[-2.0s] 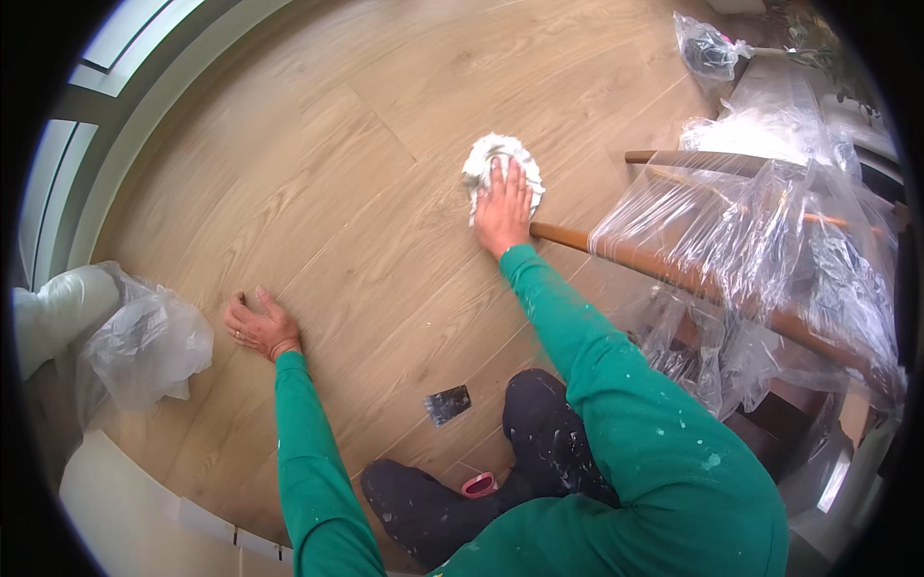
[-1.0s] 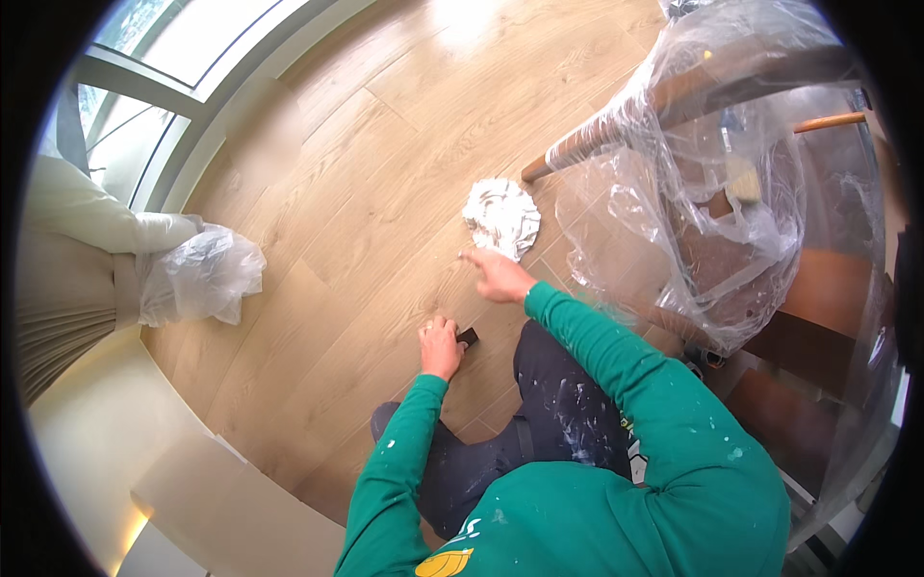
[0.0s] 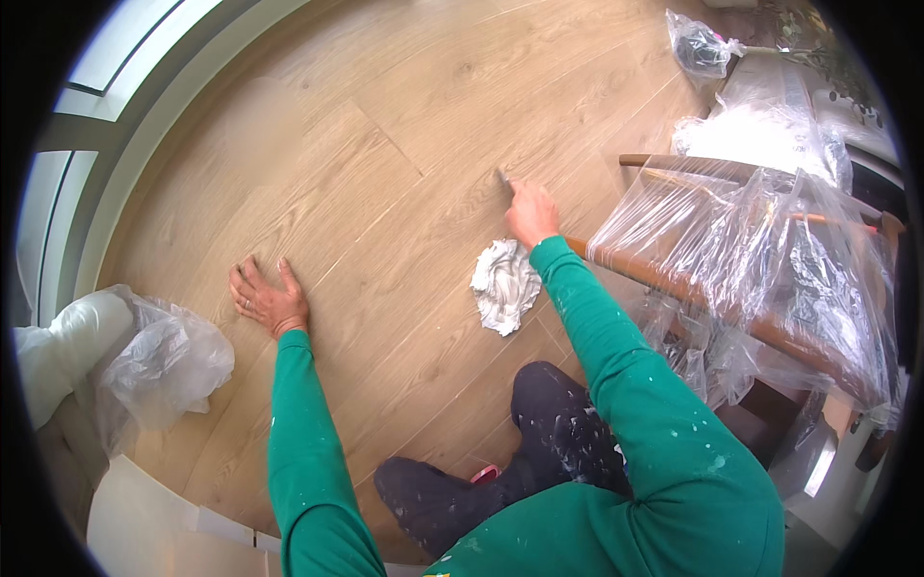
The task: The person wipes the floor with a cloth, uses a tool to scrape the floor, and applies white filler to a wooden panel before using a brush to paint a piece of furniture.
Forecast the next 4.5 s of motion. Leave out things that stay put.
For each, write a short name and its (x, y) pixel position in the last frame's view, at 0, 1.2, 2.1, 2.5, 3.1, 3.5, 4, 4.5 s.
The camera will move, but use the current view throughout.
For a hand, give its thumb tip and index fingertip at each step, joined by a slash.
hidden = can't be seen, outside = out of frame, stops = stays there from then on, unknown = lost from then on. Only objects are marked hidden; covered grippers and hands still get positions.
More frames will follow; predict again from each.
dark metal scraper blade: (504, 179) (503, 160) (508, 152) (506, 150) (537, 124) (546, 112) (474, 265) (548, 361)
left hand: (282, 262)/(248, 257) (284, 271)/(250, 265) (283, 270)/(248, 264) (284, 269)/(249, 262) (283, 271)/(248, 264) (282, 271)/(249, 266) (281, 263)/(247, 259) (305, 339)/(276, 329)
right hand: (518, 196)/(514, 186) (518, 181)/(510, 163) (523, 171)/(516, 154) (520, 172)/(513, 156) (548, 139)/(543, 129) (554, 130)/(553, 121) (498, 289)/(487, 251) (534, 332)/(546, 297)

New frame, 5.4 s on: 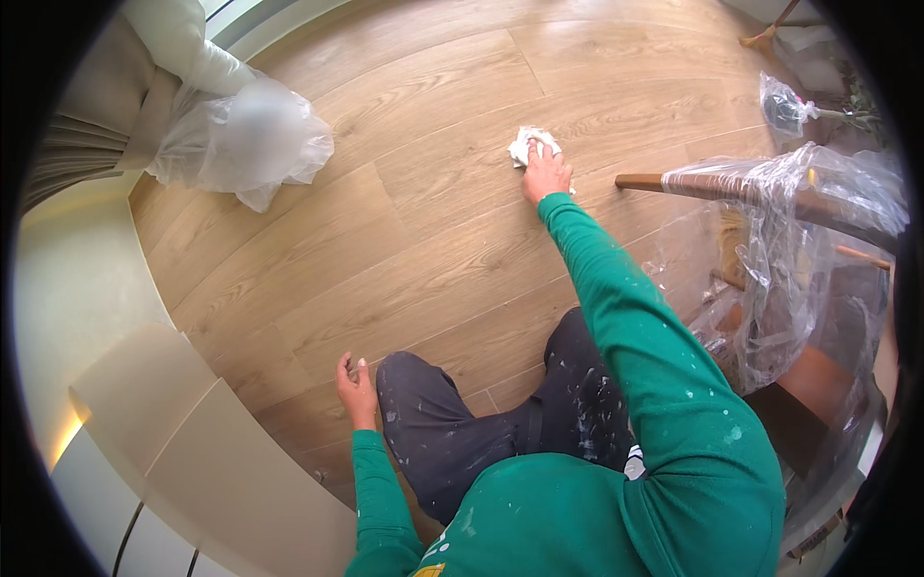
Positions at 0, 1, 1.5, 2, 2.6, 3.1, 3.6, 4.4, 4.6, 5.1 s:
white cloth rag: (536, 150) (464, 233) (478, 251) (427, 234) (608, 232) (599, 252) (529, 267) (579, 221) (579, 218) (554, 238)
left hand: (362, 362)/(349, 354) (395, 361)/(378, 351) (419, 352)/(394, 339) (416, 349)/(392, 337) stops
right hand: (531, 165)/(533, 142) (467, 248)/(459, 222) (501, 274)/(478, 258) (433, 253)/(418, 223) (595, 239)/(606, 236) (582, 256)/(600, 243) (517, 277)/(533, 255) (559, 235)/(577, 216) (563, 230)/(583, 212) (549, 245)/(563, 223)

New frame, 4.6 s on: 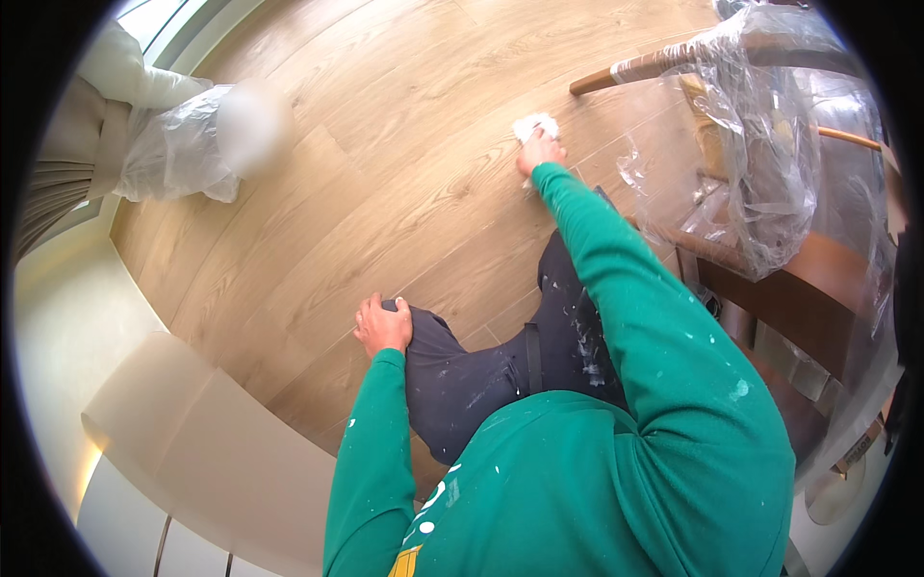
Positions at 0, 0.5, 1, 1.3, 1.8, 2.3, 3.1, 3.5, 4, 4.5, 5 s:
white cloth rag: (536, 133) (514, 158) (540, 128) (506, 128) (410, 235) (402, 214) (387, 214) (400, 173) (543, 174) (491, 210) (488, 206)
right hand: (524, 150)/(541, 129) (513, 167)/(523, 143) (531, 149)/(542, 126) (506, 148)/(511, 123) (412, 255)/(401, 228) (405, 234)/(398, 208) (391, 240)/(366, 219) (379, 197)/(378, 162) (523, 180)/(537, 156) (478, 220)/(479, 195) (477, 220)/(481, 192)

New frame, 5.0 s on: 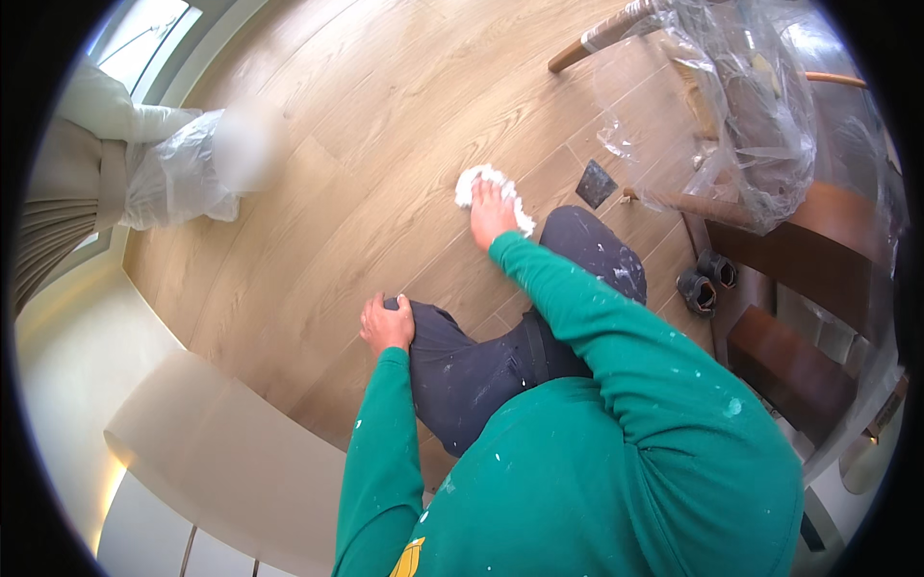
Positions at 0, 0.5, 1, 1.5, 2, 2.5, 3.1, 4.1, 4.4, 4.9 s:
white cloth rag: (489, 193) (499, 185) (523, 151) (585, 123) (606, 121) (612, 112) (577, 131) (584, 128) (579, 126) (502, 156)
right hand: (480, 208)/(480, 181) (486, 197)/(488, 171) (514, 163)/(521, 139) (579, 142)/(587, 119) (601, 128)/(600, 112) (608, 120)/(609, 105) (566, 140)/(567, 120) (580, 144)/(584, 118) (576, 140)/(576, 113) (499, 171)/(487, 150)

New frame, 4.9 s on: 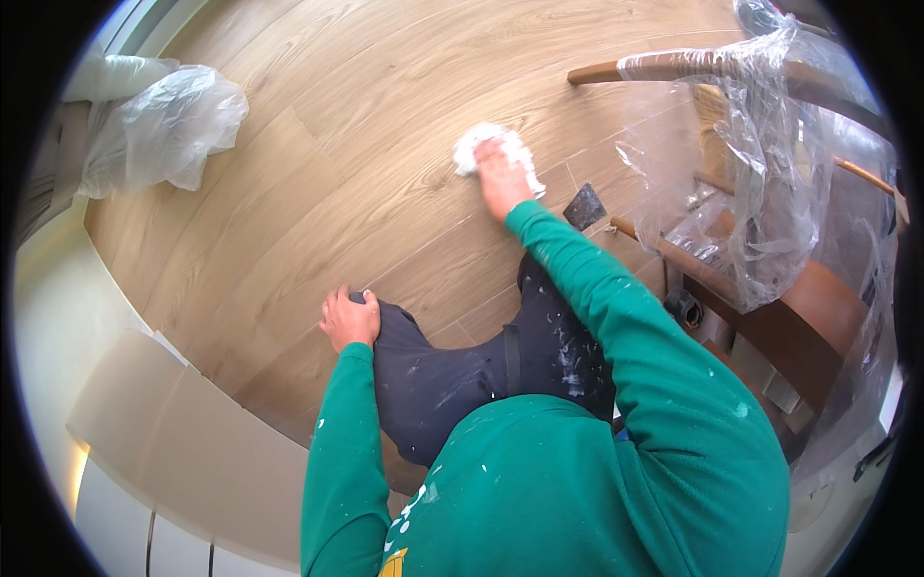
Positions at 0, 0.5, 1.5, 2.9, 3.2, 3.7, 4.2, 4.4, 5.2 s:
white cloth rag: (495, 156) (449, 210) (475, 193) (479, 280) (461, 177) (336, 288) (378, 206) (363, 265) (309, 283)
left hand: (367, 295)/(345, 289) (366, 297)/(345, 291) (370, 286)/(353, 281) (156, 493)/(144, 495) (139, 482)/(128, 484) (147, 484)/(138, 486) (139, 477)/(129, 477) (134, 468)/(125, 469) (122, 446)/(113, 448)
right hand: (489, 172)/(480, 146) (442, 227)/(431, 200) (474, 211)/(452, 182) (486, 271)/(459, 235) (463, 182)/(458, 148) (340, 309)/(318, 300) (391, 220)/(373, 198) (365, 280)/(344, 261) (311, 304)/(286, 288)

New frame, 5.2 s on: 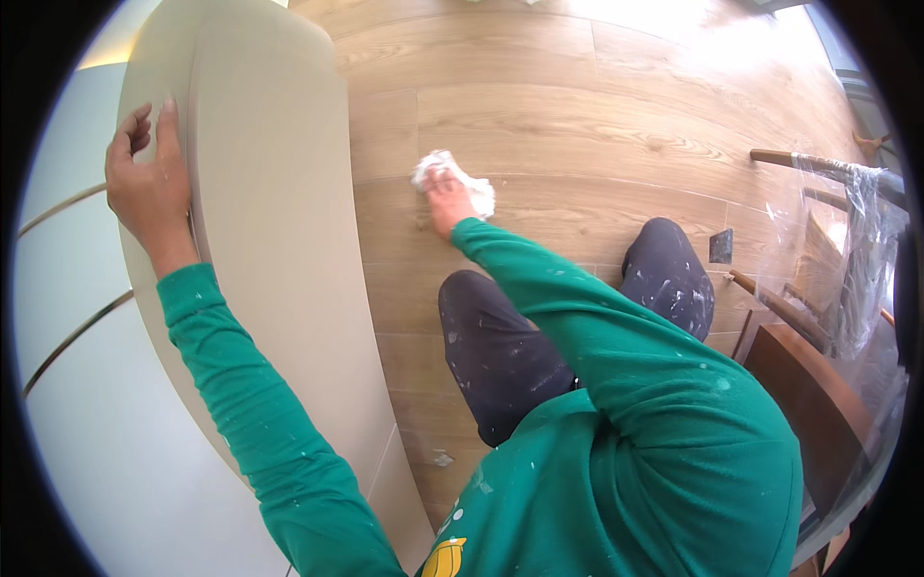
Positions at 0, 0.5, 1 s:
white cloth rag: (452, 182) (472, 145) (419, 196)
left hand: (171, 102)/(148, 110) (156, 129)/(136, 133) (440, 203)/(418, 185)
right hand: (439, 203)/(426, 172) (458, 169)/(453, 142) (585, 79)/(600, 58)

